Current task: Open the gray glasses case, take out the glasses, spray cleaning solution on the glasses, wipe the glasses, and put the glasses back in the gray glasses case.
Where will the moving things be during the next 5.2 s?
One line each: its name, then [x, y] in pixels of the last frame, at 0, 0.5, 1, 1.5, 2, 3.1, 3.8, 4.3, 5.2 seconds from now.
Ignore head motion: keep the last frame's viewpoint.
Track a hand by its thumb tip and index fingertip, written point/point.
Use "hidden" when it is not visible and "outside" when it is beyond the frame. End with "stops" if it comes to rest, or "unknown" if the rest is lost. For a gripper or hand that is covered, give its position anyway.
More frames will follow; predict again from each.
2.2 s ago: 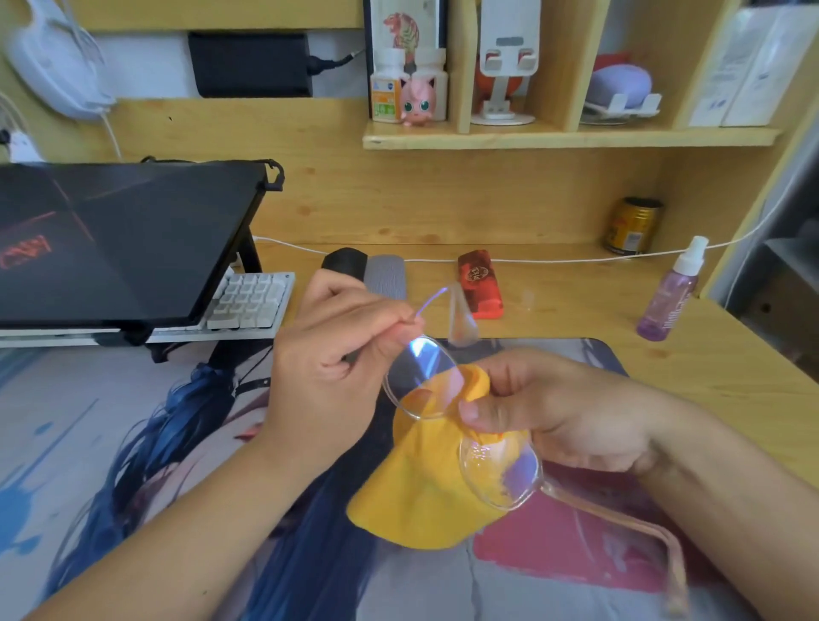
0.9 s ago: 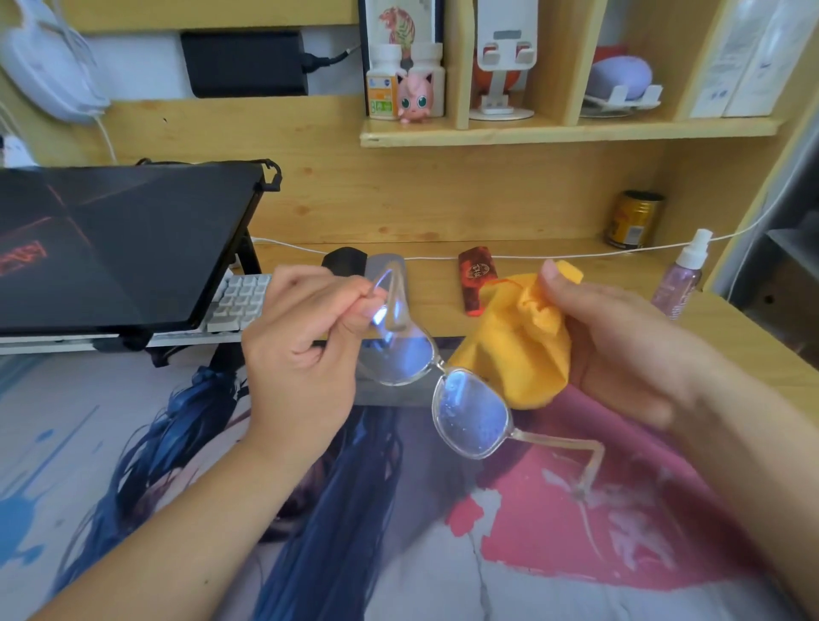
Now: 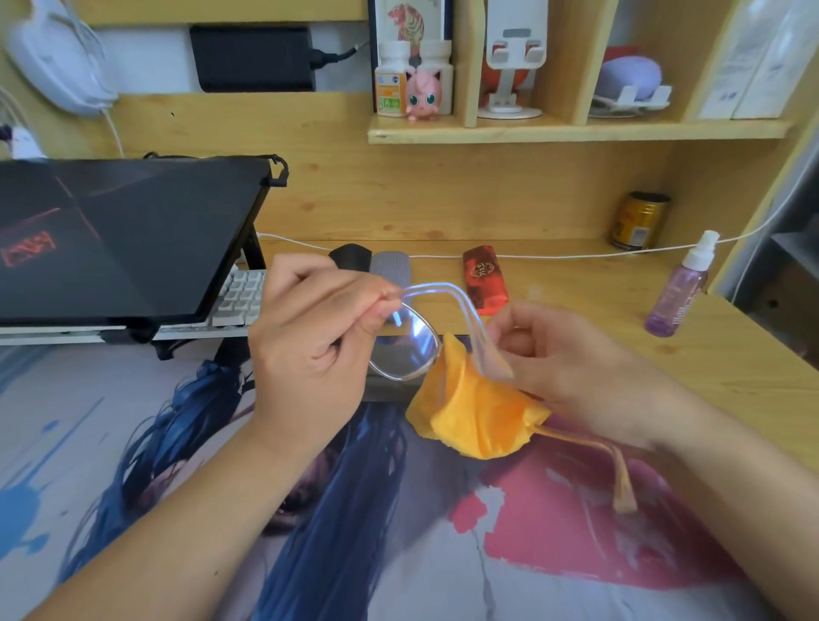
clear-framed glasses: [444, 355] [454, 384] [446, 370] [451, 390] [432, 363] [444, 376] [452, 399] [444, 377] [435, 412]
yellow cleaning cloth: [473, 408] [464, 451] [463, 448] [472, 470] [468, 446] [463, 433] [476, 461] [475, 438] [439, 426]
left hand: [374, 282]/[389, 291] [396, 284]/[405, 303] [374, 278]/[388, 285] [398, 296]/[411, 306] [368, 275]/[382, 284] [386, 286]/[401, 296] [406, 302]/[418, 311] [387, 290]/[401, 288] [421, 324]/[429, 344]
right hand: [461, 359]/[472, 358] [449, 426]/[462, 403] [442, 396]/[458, 400] [440, 461]/[450, 420] [458, 403]/[439, 403] [442, 403]/[429, 352] [451, 454]/[408, 376] [465, 382]/[428, 352] [424, 437]/[422, 412]

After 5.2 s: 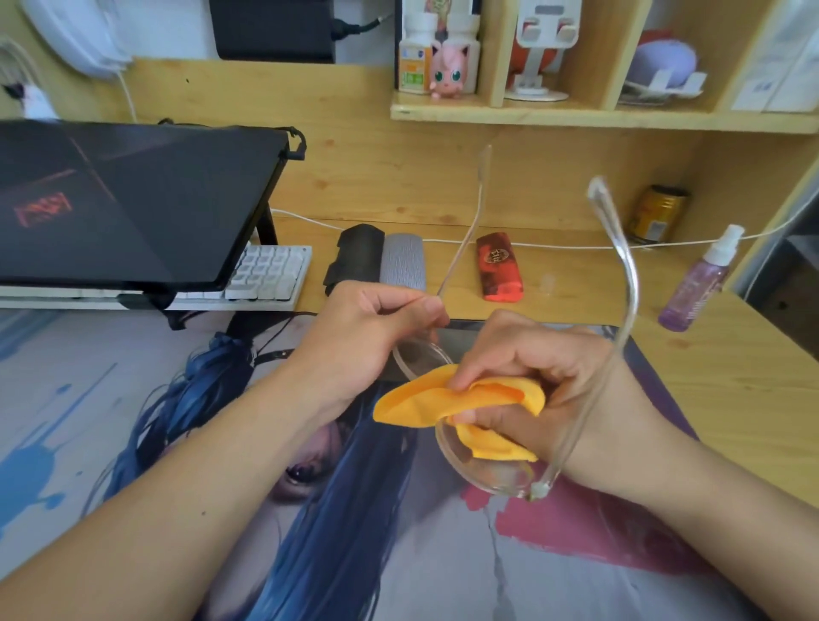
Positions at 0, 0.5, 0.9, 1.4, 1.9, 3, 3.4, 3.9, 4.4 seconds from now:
clear-framed glasses: [454, 391] [444, 378] [448, 320] [454, 332] [464, 355] [468, 361] [462, 358] [456, 340] [509, 399]
yellow cleaning cloth: [461, 403] [457, 404] [556, 299] [473, 329] [460, 407] [481, 424] [477, 415] [487, 391] [545, 301]
left hand: [442, 303]/[448, 324] [436, 298]/[442, 319] [381, 239]/[401, 265] [386, 250]/[401, 255] [409, 263]/[418, 281] [417, 267]/[428, 285] [413, 267]/[432, 274] [396, 256]/[412, 261] [455, 300]/[465, 320]
right hand: [445, 414]/[445, 389] [453, 403]/[436, 355] [565, 268]/[567, 262] [497, 327]/[506, 343] [481, 413]/[459, 404] [490, 460]/[453, 441] [468, 450]/[449, 428] [471, 353]/[446, 394] [536, 286]/[546, 272]

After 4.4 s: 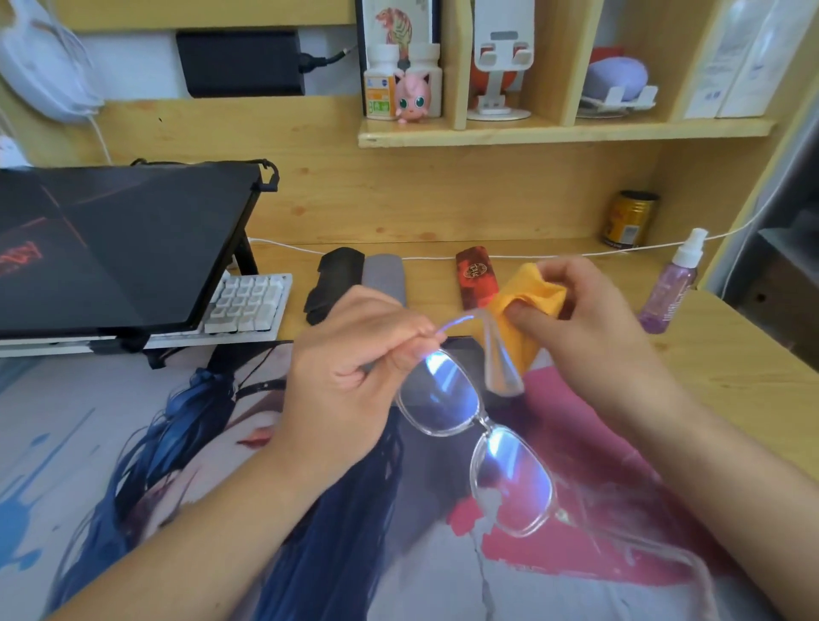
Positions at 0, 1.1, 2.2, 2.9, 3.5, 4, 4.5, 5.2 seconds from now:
clear-framed glasses: [484, 421] [487, 477] [492, 472] [427, 332] [437, 314] [459, 301] [603, 398] [601, 409]
yellow cleaning cloth: [518, 318] [449, 439] [469, 434] [553, 318] [556, 330] [549, 339] [549, 339] [506, 284]
left hand: [424, 327]/[436, 345] [462, 355]/[472, 366] [461, 343]/[470, 348] [337, 274]/[358, 280] [318, 286]/[338, 298] [403, 314]/[408, 310] [543, 451]/[570, 455] [434, 314]/[432, 278]
right hand: [509, 303]/[517, 289] [452, 472]/[436, 441] [442, 460]/[415, 392] [533, 315]/[538, 288] [543, 345]/[533, 315] [534, 322]/[513, 286] [669, 403]/[636, 357] [506, 227]/[514, 244]

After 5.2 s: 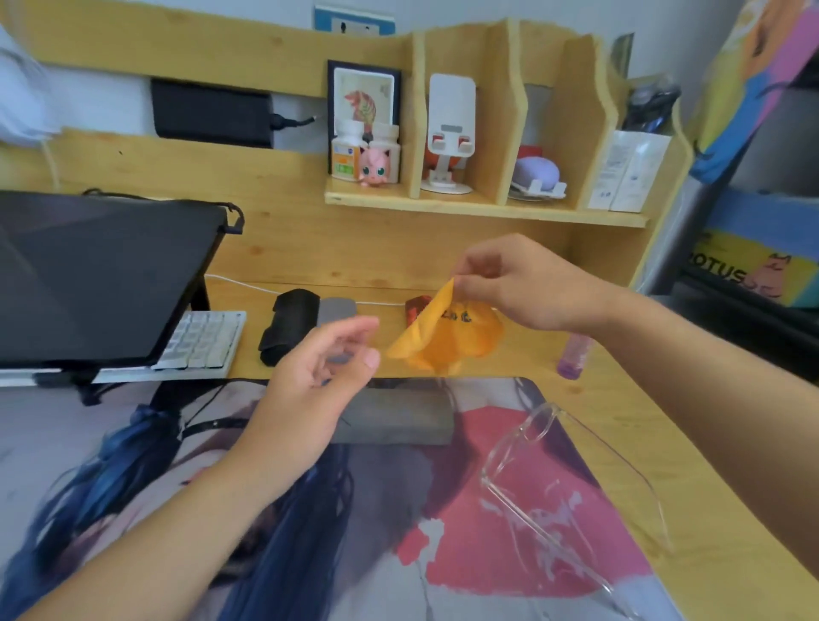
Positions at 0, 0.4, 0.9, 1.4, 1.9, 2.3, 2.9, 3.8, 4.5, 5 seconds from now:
yellow cleaning cloth: [448, 332] [398, 383] [354, 415] [362, 411] [319, 595] [323, 571] [320, 547] [314, 508] [304, 512] [304, 512]
gray angular glasses case: [390, 416] [390, 416] [390, 416] [390, 416] [390, 416] [390, 416] [390, 416] [390, 416] [374, 419] [357, 405]
left hand: [388, 355]/[386, 324] [408, 395]/[359, 263] [350, 315]/[380, 346] [281, 332]/[289, 335] outside [244, 526]/[211, 572] [258, 520]/[244, 503] [234, 493]/[240, 514] [331, 443]/[330, 351] [329, 440]/[308, 337]
right hand: [449, 284]/[455, 298] [383, 274]/[398, 299] [446, 314]/[418, 330] [426, 330]/[420, 332] outside [375, 492]/[374, 515] [358, 474]/[359, 451] [351, 468]/[359, 479] [397, 409]/[388, 387] [340, 534]/[345, 501]

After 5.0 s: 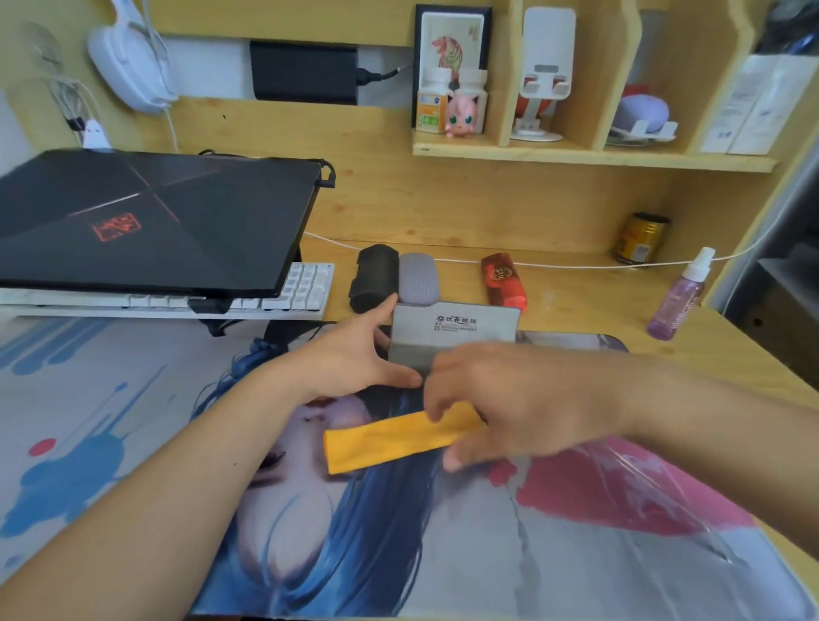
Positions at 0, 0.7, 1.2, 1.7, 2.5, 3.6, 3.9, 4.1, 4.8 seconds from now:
clear-framed glasses: [621, 455] [621, 455] [621, 455] [621, 455] [647, 381] [514, 314] [517, 295] [523, 289] [589, 264]
yellow cleaning cloth: [397, 439] [404, 438] [434, 320] [449, 349] [501, 339] stops
left hand: [421, 379]/[399, 285] [414, 433]/[410, 399] [385, 315]/[387, 298] [387, 344]/[401, 357] [608, 436]/[600, 438] [451, 321]/[456, 323] [450, 304]/[452, 311] [462, 308]/[457, 312] [495, 316]/[491, 312]
right hand: [443, 452]/[445, 426] [476, 442]/[467, 442] [474, 304]/[472, 298] [484, 351]/[479, 354] [661, 371]/[667, 373] [545, 339]/[546, 333] [546, 319]/[564, 321] [531, 314]/[510, 330] [561, 288]/[540, 291]

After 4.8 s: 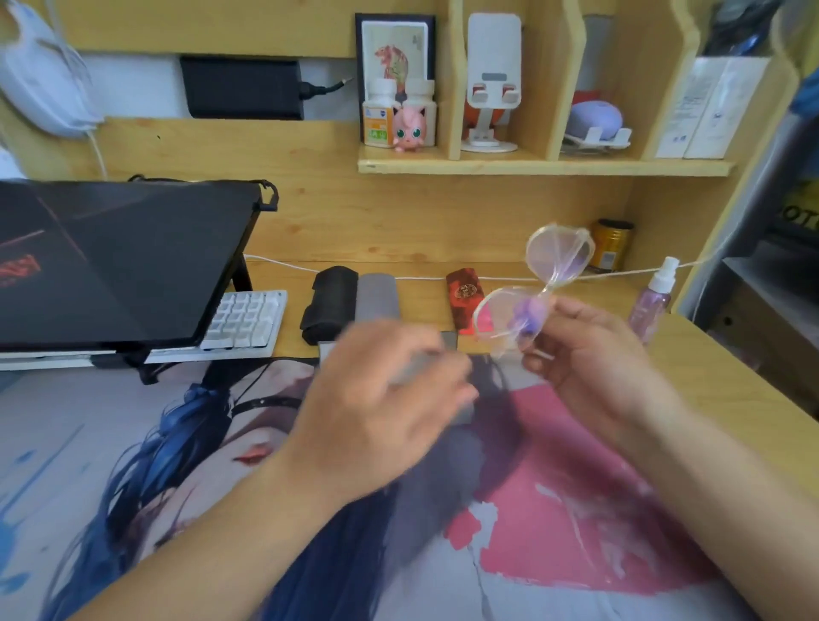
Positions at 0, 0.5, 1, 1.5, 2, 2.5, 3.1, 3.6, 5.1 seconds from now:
clear-framed glasses: [543, 289] [390, 370] [385, 377] [384, 380] hidden hidden hidden hidden hidden
gray angular glasses case: [442, 371] [442, 371] [442, 371] [442, 371] [387, 399] [405, 399] [388, 397] [406, 285] [449, 295]
left hand: [443, 354]/[440, 348] [285, 301]/[315, 321] [301, 305]/[329, 327] [310, 304]/[340, 324] [328, 306]/[356, 347] [370, 419]/[404, 359] [365, 390]/[378, 333] [315, 348]/[334, 319] [326, 350]/[339, 322]
right hand: [519, 312]/[497, 317] [398, 365]/[406, 371] [400, 358]/[383, 376] [444, 298]/[407, 298] [428, 399]/[434, 379] [445, 423]/[436, 394] [434, 457]/[399, 389] [405, 319]/[421, 285] [349, 332]/[367, 284]

